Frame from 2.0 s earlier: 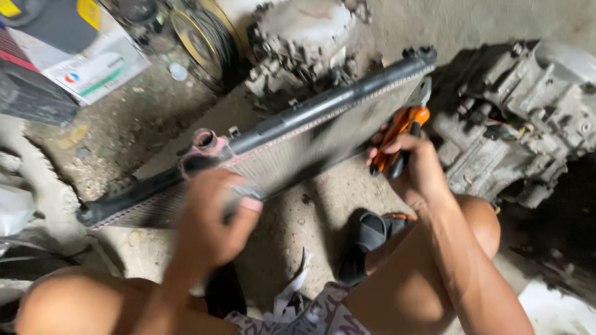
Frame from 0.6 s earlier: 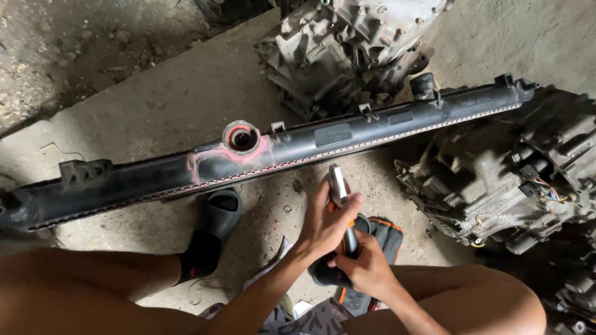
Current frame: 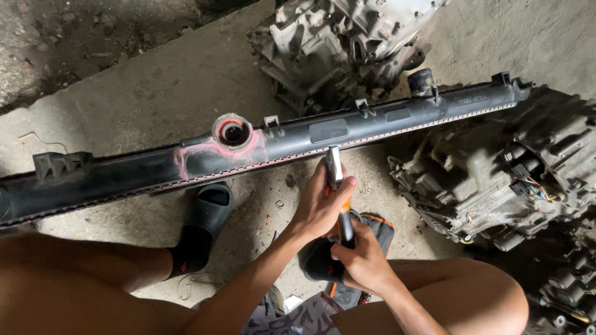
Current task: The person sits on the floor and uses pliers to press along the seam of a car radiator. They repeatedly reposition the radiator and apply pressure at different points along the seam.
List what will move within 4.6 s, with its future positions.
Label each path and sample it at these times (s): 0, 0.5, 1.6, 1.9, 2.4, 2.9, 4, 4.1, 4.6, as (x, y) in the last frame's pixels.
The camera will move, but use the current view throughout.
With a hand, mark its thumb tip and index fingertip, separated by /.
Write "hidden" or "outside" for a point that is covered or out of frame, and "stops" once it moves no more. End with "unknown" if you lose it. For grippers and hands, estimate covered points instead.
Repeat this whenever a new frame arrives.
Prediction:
orange-handled pliers: (340, 194) (343, 194) (346, 196) (347, 197) (344, 197) (353, 194) (354, 195) (352, 195) (334, 204)
left hand: (354, 180)/(344, 180) (355, 178)/(348, 177) (369, 223)/(365, 221) (369, 227)/(372, 226) (370, 214)/(353, 203) (374, 214)/(356, 199) (375, 212)/(366, 207) (375, 214)/(364, 206) (357, 220)/(345, 211)
right hand: (332, 250)/(327, 234) (337, 248)/(334, 231) (351, 257)/(342, 218) (350, 261)/(341, 232) (342, 254)/(349, 212) (348, 252)/(345, 226) (353, 255)/(349, 231) (349, 254)/(350, 230) (325, 251)/(344, 241)

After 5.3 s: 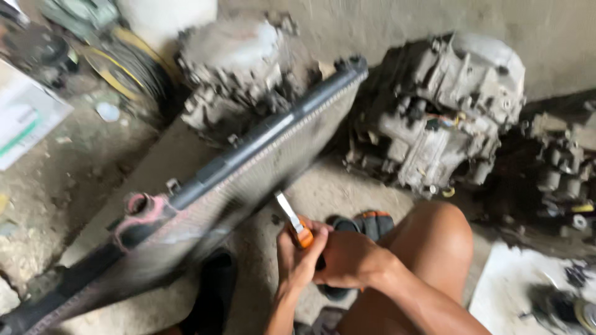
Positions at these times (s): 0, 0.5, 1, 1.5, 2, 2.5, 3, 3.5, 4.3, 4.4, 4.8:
orange-handled pliers: (302, 233) (287, 232) (281, 226) (288, 221) (289, 219) (288, 215) (288, 212) (288, 210) (293, 211) stops
left hand: (324, 230)/(314, 227) (307, 224)/(303, 227) (304, 222)/(297, 228) (298, 215)/(287, 209) (305, 217)/(292, 214) (302, 210)/(292, 204) (300, 206)/(288, 193) (300, 204)/(290, 196) (301, 206)/(293, 202) stops
right hand: (312, 280)/(317, 256) (304, 274)/(316, 258) (293, 277)/(309, 249) (311, 264)/(314, 226) (304, 259)/(303, 244) (299, 254)/(298, 234) (298, 250)/(300, 235) (293, 246)/(296, 229) (301, 255)/(303, 225) stops

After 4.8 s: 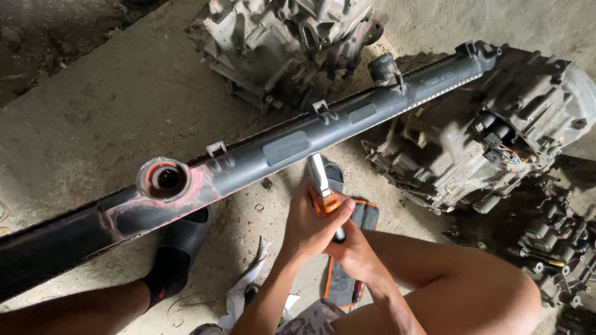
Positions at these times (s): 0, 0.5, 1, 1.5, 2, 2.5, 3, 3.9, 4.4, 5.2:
orange-handled pliers: (326, 198) (326, 200) (328, 202) (320, 202) (314, 199) (310, 199) (313, 200) (319, 203) (315, 198) (308, 199)
left hand: (351, 204)/(336, 194) (351, 219)/(349, 213) (350, 221)/(351, 220) (346, 212)/(330, 195) (338, 207)/(321, 193) (333, 206)/(317, 192) (337, 216)/(320, 200) (342, 216)/(345, 218) (340, 214)/(330, 213) (327, 213)/(314, 204)
right hand: (317, 246)/(322, 213) (328, 253)/(323, 219) (329, 260)/(326, 236) (320, 258)/(318, 222) (312, 252)/(312, 217) (304, 253)/(309, 216) (317, 251)/(313, 214) (329, 264)/(333, 221) (319, 253)/(319, 230) (306, 245)/(304, 215)

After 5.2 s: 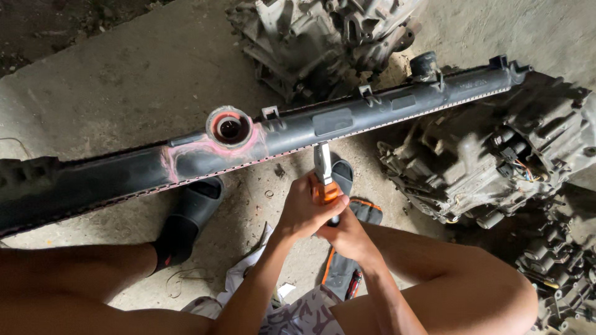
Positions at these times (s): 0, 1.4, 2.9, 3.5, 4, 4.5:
orange-handled pliers: (326, 187) (335, 189) (323, 186) (319, 188) (310, 181) (304, 179)
left hand: (346, 200)/(334, 191) (357, 203)/(353, 205) (342, 204)/(338, 197) (338, 205)/(336, 207) (333, 192)/(329, 193) (330, 197)/(314, 201)
right hand: (317, 231)/(318, 203) (336, 246)/(336, 213) (318, 232)/(318, 205) (312, 243)/(311, 226) (305, 230)/(304, 206) (295, 229)/(293, 210)

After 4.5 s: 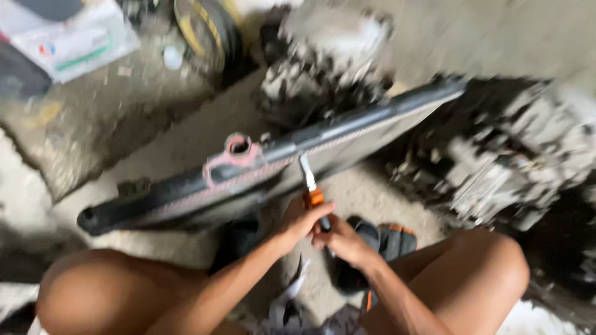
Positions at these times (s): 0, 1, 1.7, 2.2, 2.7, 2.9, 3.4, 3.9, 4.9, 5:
orange-handled pliers: (314, 196) (321, 213) stops
left hand: (333, 204)/(324, 212) (340, 215)/(331, 214) (339, 223)/(330, 222) (342, 218)/(331, 219) (335, 226)/(319, 220) (334, 223)/(317, 217) (332, 221)/(321, 211) (332, 220)/(321, 205) stops
right hand: (314, 240)/(312, 227) (327, 263)/(321, 232) (329, 273)/(327, 254) (329, 267)/(327, 251) (321, 264)/(321, 249) (323, 260)/(321, 243) (322, 256)/(322, 247) stops

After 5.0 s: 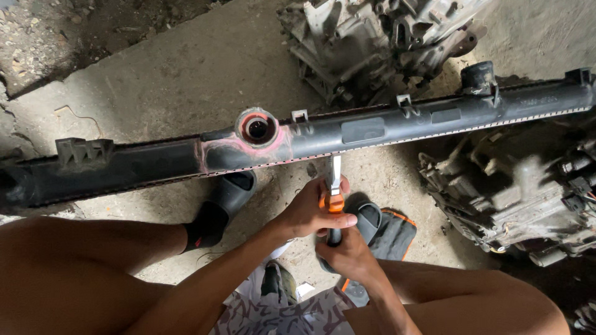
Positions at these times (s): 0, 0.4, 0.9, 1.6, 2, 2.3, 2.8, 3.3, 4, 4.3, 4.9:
orange-handled pliers: (334, 200) (335, 200) (337, 202) (340, 200) (346, 197) (346, 198) (346, 240) (341, 220) (352, 214) (355, 201) (354, 205)
left hand: (353, 223)/(344, 197) (354, 223)/(345, 209) (354, 222)/(342, 215) (360, 222)/(351, 219) (370, 221)/(367, 221) (361, 221)/(355, 218) (347, 258)/(339, 247) (346, 230)/(337, 187) (285, 169)/(271, 105) stops
right hand: (319, 244)/(323, 233) (319, 248)/(322, 241) (321, 254)/(327, 239) (332, 263)/(331, 238) (346, 271)/(341, 256) (331, 267)/(333, 252) (340, 271)/(335, 251) (330, 256)/(331, 232) (328, 217)/(333, 213) (335, 210)/(339, 202) (338, 211)/(344, 202)

